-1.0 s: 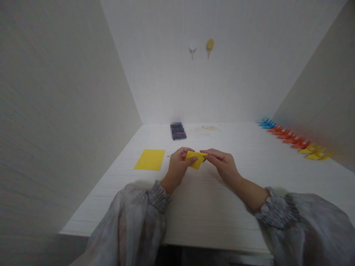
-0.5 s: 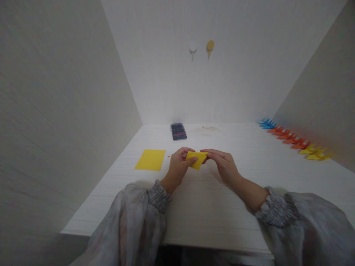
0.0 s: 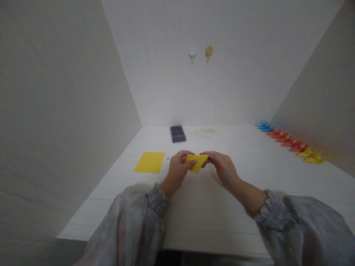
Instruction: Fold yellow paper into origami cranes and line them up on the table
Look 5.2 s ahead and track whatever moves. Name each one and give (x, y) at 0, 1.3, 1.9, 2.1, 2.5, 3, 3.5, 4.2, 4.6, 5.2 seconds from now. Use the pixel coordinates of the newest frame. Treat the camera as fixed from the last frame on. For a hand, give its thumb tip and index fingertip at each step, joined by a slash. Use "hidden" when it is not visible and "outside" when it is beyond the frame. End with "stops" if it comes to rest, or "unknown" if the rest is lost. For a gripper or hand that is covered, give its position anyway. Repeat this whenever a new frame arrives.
partly folded yellow origami paper: (197, 163) (197, 170) (196, 169) stops
left hand: (197, 160)/(193, 155) (202, 165)/(199, 163) (202, 165)/(198, 164) (202, 165)/(198, 164) (202, 165)/(197, 164) (201, 167)/(197, 165) (201, 168)/(199, 167) (200, 167)/(196, 165) stops
right hand: (211, 154)/(202, 155) (202, 160)/(201, 163) (205, 156)/(203, 165) (206, 154)/(202, 162) (204, 155)/(203, 162) (209, 154)/(204, 156) (208, 157)/(206, 158) (204, 157)/(203, 162) (208, 153)/(207, 157) (201, 159)/(203, 164)

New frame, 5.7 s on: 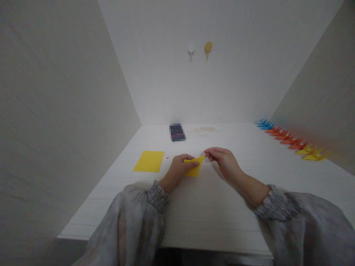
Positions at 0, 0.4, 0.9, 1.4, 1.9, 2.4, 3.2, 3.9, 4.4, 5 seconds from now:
right hand: (208, 151)/(206, 153) (200, 158)/(200, 160) (201, 156)/(202, 159) (202, 156)/(203, 160) (202, 155)/(203, 160) (204, 152)/(205, 162) (206, 151)/(208, 160) (207, 152)/(208, 157) (205, 153)/(209, 160) (200, 158)/(203, 163)

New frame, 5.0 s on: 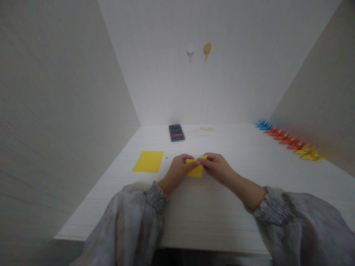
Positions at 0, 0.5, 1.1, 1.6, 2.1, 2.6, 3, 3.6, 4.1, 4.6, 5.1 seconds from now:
partly folded yellow origami paper: (195, 167) (197, 166) (200, 164) (198, 162) (196, 161) (204, 163) (208, 157) (196, 156) stops
left hand: (200, 162)/(196, 161) (198, 160)/(197, 159) (202, 173)/(199, 157) (198, 171)/(192, 155) (197, 170)/(190, 155) (202, 171)/(196, 160) (199, 166)/(193, 159) (191, 156)/(190, 156) (188, 152)/(189, 154) (188, 152)/(189, 153) (190, 155)/(189, 155)
right hand: (198, 160)/(201, 164) (200, 158)/(203, 164) (203, 156)/(205, 162) (200, 161)/(203, 163) (202, 157)/(204, 165) (201, 159)/(202, 160) (208, 151)/(208, 151) (203, 156)/(201, 157) (200, 159)/(199, 161) stops

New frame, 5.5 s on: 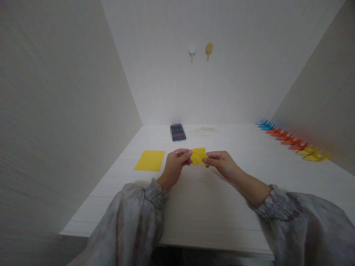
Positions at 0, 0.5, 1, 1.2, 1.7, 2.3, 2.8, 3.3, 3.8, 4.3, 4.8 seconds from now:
partly folded yellow origami paper: (199, 156) (201, 159) (201, 160) (200, 159) (200, 155) (200, 159) (200, 163) stops
left hand: (191, 152)/(191, 153) (195, 154)/(193, 154) (194, 152)/(194, 155) (192, 152)/(193, 156) (193, 151)/(192, 153) (194, 156)/(194, 158) (195, 160)/(197, 156) (199, 163)/(197, 157) (199, 162)/(196, 157) (197, 161)/(192, 154) (199, 159)/(192, 154)
right hand: (203, 160)/(202, 161) (203, 157)/(201, 161) (202, 158)/(200, 162) (202, 155)/(200, 161) (202, 159)/(203, 154) (200, 163)/(204, 163) (201, 166)/(205, 165) stops

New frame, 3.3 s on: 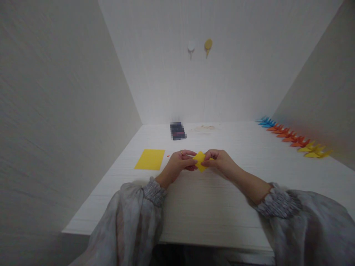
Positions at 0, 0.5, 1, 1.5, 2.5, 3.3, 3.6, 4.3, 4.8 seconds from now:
partly folded yellow origami paper: (201, 161) (201, 161) (200, 161) (201, 161) (199, 163) (200, 162) (199, 163) (198, 159) (201, 152)
left hand: (198, 161)/(197, 156) (198, 160)/(195, 156) (195, 159)/(191, 153) (198, 158)/(191, 153) (199, 166)/(191, 156) (196, 160)/(191, 152) (194, 159)/(186, 151) (197, 155)/(192, 159) (194, 149)/(195, 149)
right hand: (202, 164)/(206, 162) (202, 164)/(207, 162) (202, 163)/(206, 161) (202, 163)/(206, 162) (202, 164)/(202, 152) (203, 163)/(203, 152) (202, 165)/(201, 156) (199, 159)/(205, 161) (203, 153)/(200, 154)

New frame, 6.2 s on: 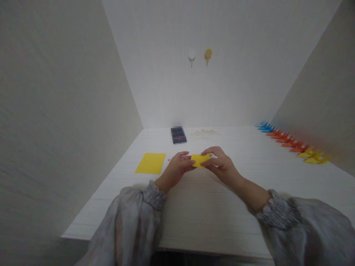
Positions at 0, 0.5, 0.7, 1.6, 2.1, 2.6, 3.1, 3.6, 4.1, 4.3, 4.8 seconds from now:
left hand: (196, 161)/(192, 153) (197, 164)/(194, 155) (198, 166)/(196, 155) (199, 169)/(198, 154) (201, 165)/(198, 155) stops
right hand: (205, 164)/(202, 167) (202, 168)/(200, 166) (203, 164)/(202, 164) (205, 161)/(206, 163) (204, 162)/(206, 164) (204, 162)/(206, 164) (204, 162)/(206, 164) (204, 162)/(207, 164) (203, 157)/(206, 163) stops

